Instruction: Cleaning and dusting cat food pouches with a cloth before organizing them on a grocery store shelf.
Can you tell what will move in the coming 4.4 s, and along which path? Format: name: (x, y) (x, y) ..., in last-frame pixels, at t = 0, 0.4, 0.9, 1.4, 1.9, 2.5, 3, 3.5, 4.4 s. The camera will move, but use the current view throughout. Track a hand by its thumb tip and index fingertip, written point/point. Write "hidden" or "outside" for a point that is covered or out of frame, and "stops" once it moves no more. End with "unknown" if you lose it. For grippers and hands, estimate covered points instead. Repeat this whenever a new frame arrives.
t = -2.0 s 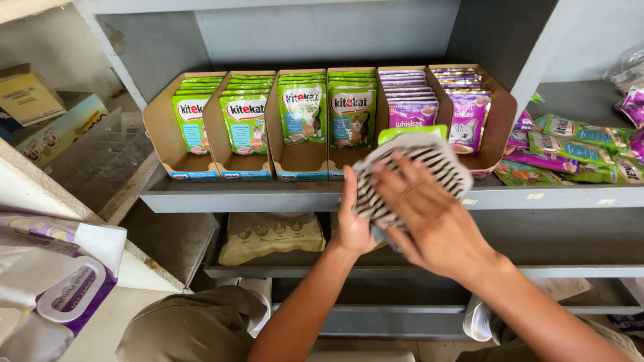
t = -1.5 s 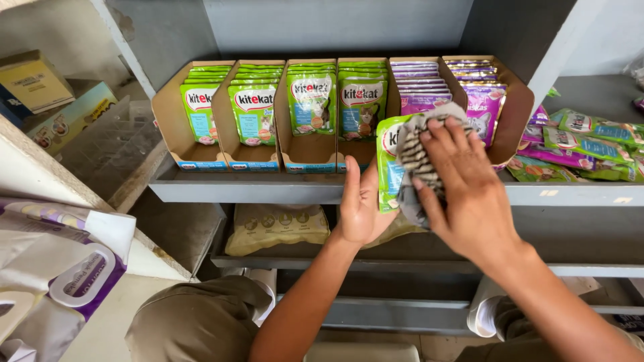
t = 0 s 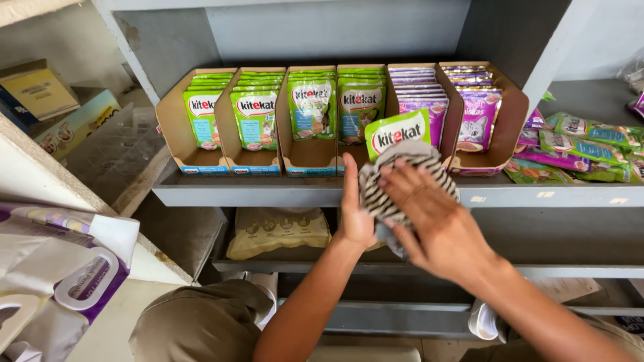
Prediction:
striped cleaning cloth: (404, 191) (412, 182) (404, 187) (415, 174) (390, 190) (433, 191) (455, 175) (402, 180) (401, 192)
green Kitekat pouch: (399, 141) (384, 149) (380, 139) (357, 143) (352, 138) (381, 149) (377, 146) (358, 136) (363, 136)
left hand: (345, 161)/(400, 160) (341, 156)/(392, 138) (358, 158)/(388, 150) (337, 148)/(371, 120) (325, 145)/(367, 111) (352, 154)/(378, 130) (355, 150)/(378, 131) (336, 148)/(363, 135) (336, 149)/(366, 137)
right hand: (387, 220)/(384, 178) (403, 205)/(404, 155) (388, 231)/(375, 183) (401, 209)/(398, 160) (391, 229)/(375, 185) (414, 176)/(424, 176) (457, 154)/(453, 156) (386, 223)/(380, 173) (396, 232)/(378, 187)

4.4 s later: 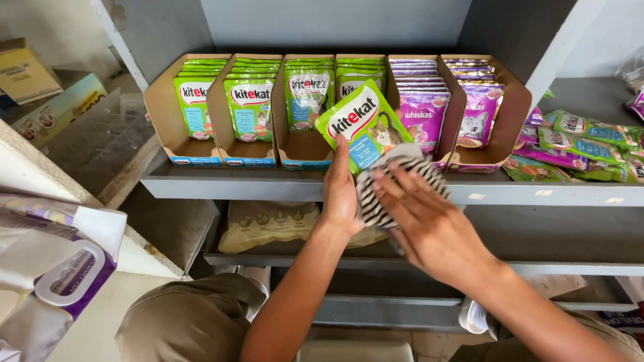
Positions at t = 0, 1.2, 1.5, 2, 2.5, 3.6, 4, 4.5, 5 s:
striped cleaning cloth: (401, 188) (401, 186) (399, 187) (413, 170) (397, 188) (403, 173) (416, 168) (415, 171) (421, 170)
green Kitekat pouch: (363, 131) (363, 132) (362, 131) (357, 137) (365, 133) (407, 127) (389, 161) (393, 147) (398, 132)
left hand: (335, 143)/(365, 131) (337, 145)/(366, 134) (336, 145)/(367, 132) (336, 141)/(373, 120) (338, 145)/(364, 131) (344, 151)/(409, 144) (340, 151)/(416, 138) (363, 157)/(417, 146) (348, 151)/(413, 139)
right hand: (395, 228)/(378, 182) (393, 227)/(380, 178) (397, 230)/(378, 182) (408, 205)/(396, 158) (395, 227)/(378, 178) (390, 210)/(381, 163) (410, 185)/(413, 142) (392, 207)/(390, 157) (394, 201)/(403, 145)

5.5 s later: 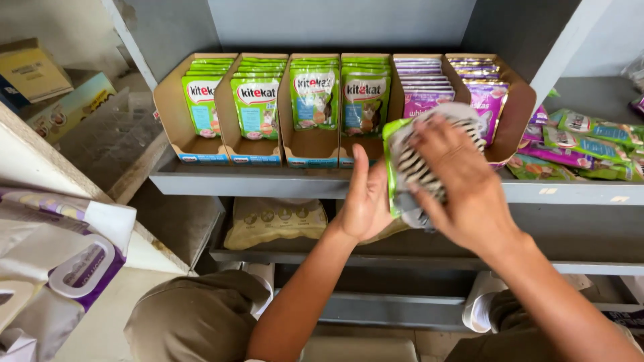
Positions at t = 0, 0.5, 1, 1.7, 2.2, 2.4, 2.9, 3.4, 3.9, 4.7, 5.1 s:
striped cleaning cloth: (433, 163) (419, 172) (437, 187) (420, 150) (420, 157) (418, 167) (425, 159) (415, 161) (423, 163) (421, 162) (419, 171)
green Kitekat pouch: (395, 161) (426, 125) (416, 140) (391, 147) (395, 162) (414, 120) (399, 148) (418, 120) (413, 120) (393, 142) (388, 130)
left hand: (354, 149)/(424, 139) (372, 156)/(424, 146) (400, 159)/(381, 107) (367, 148)/(409, 130) (353, 152)/(414, 135) (368, 154)/(408, 142) (359, 149)/(410, 125) (355, 157)/(410, 143) (358, 154)/(414, 140) (347, 154)/(408, 134) (357, 147)/(390, 128)
right hand: (411, 185)/(415, 135) (394, 211)/(392, 158) (417, 189)/(430, 160) (410, 191)/(422, 163) (407, 184)/(411, 132) (394, 210)/(386, 165) (414, 182)/(423, 135) (397, 197)/(395, 149) (397, 201)/(396, 148) (413, 186)/(414, 137) (404, 208)/(400, 155)

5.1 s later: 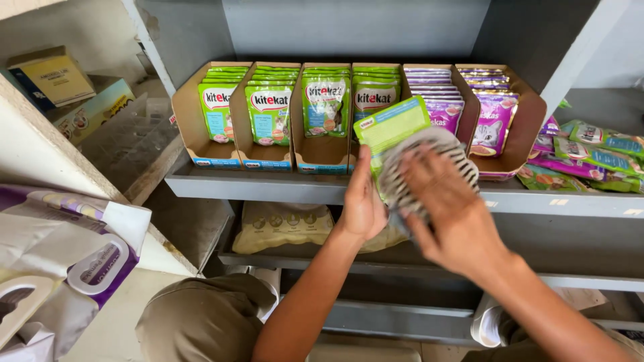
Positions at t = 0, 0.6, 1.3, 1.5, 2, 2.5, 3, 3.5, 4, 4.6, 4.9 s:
striped cleaning cloth: (425, 176) (419, 176) (403, 202) (419, 187) (394, 208) (418, 186) (445, 164) (420, 181) (425, 170) (463, 193) (476, 168)
green Kitekat pouch: (394, 136) (369, 137) (372, 137) (371, 138) (374, 136) (370, 136) (385, 144) (430, 132) (400, 148) (438, 148) (417, 156)
left hand: (363, 152)/(396, 134) (349, 137)/(387, 113) (348, 140)/(383, 112) (348, 140)/(385, 113) (345, 141)/(383, 114) (344, 141)/(384, 112) (340, 147)/(390, 125) (359, 160)/(418, 154) (346, 158)/(416, 142) (393, 155)/(376, 112) (393, 159)/(413, 150)
right hand: (409, 213)/(406, 160) (410, 213)/(404, 166) (399, 232)/(390, 184) (410, 220)/(402, 172) (402, 239)/(381, 193) (409, 225)/(399, 173) (441, 212)/(431, 157) (399, 218)/(390, 173) (413, 198)/(415, 150) (445, 180)/(456, 157) (472, 158)/(470, 160)

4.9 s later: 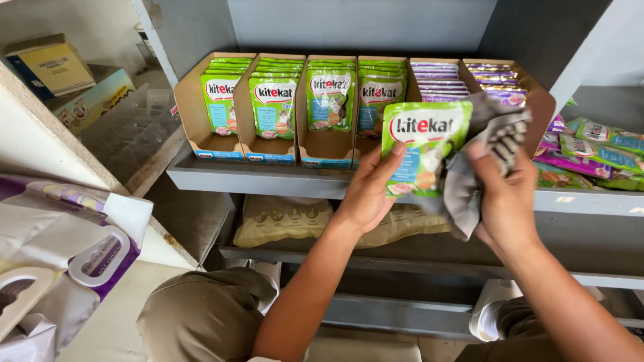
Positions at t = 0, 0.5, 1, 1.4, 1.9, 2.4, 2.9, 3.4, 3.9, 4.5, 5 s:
striped cleaning cloth: (483, 161) (418, 170) (463, 182) (465, 184) (508, 154) (390, 193) (352, 173) (355, 174) (349, 167) (330, 279) hidden
green Kitekat pouch: (423, 148) (385, 125) (414, 131) (455, 123) (356, 24) (325, 43) (326, 100) (316, 98) (333, 73) stops
green Kitekat pouch: (610, 136) (610, 136) (610, 136) (610, 136) (610, 136) (610, 136) (610, 136) (610, 136) (610, 136) (610, 136) (390, 79)
left hand: (399, 151)/(419, 142) (361, 136)/(389, 116) (378, 141)/(406, 120) (437, 103)/(444, 33) (341, 23)/(320, 11) (325, 49)/(322, 26) (317, 88)/(324, 80) (342, 134)/(348, 130) (349, 132)/(344, 133) (324, 130)/(323, 124) (381, 64)/(363, 72)
right hand: (480, 151)/(477, 153) (415, 210)/(406, 163) (453, 173)/(455, 162) (455, 164)/(458, 159) (505, 138)/(523, 108) (383, 190)/(383, 166) (333, 168)/(340, 145) (334, 169)/(352, 165) (340, 176)/(346, 149) (318, 272)/(328, 247) unknown

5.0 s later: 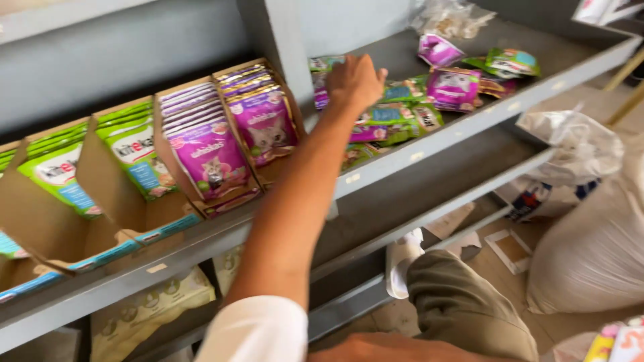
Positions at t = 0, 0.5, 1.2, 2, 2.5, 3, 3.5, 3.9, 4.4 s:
striped cleaning cloth: hidden hidden (515, 205) (585, 155) (453, 156) (433, 161) (463, 157) (445, 166) (460, 152)
green Kitekat pouch: (387, 92) (376, 86) (458, 119) (435, 142) (416, 151) (432, 115) (422, 123) (460, 118) (418, 122)
left hand: (379, 77)/(361, 86) (366, 87)/(349, 77) (444, 107)/(432, 88) (421, 147)/(431, 119) (364, 154)/(433, 133) (365, 158)/(417, 135) (376, 156)/(441, 131) (377, 158)/(431, 141) (368, 155)/(432, 134)

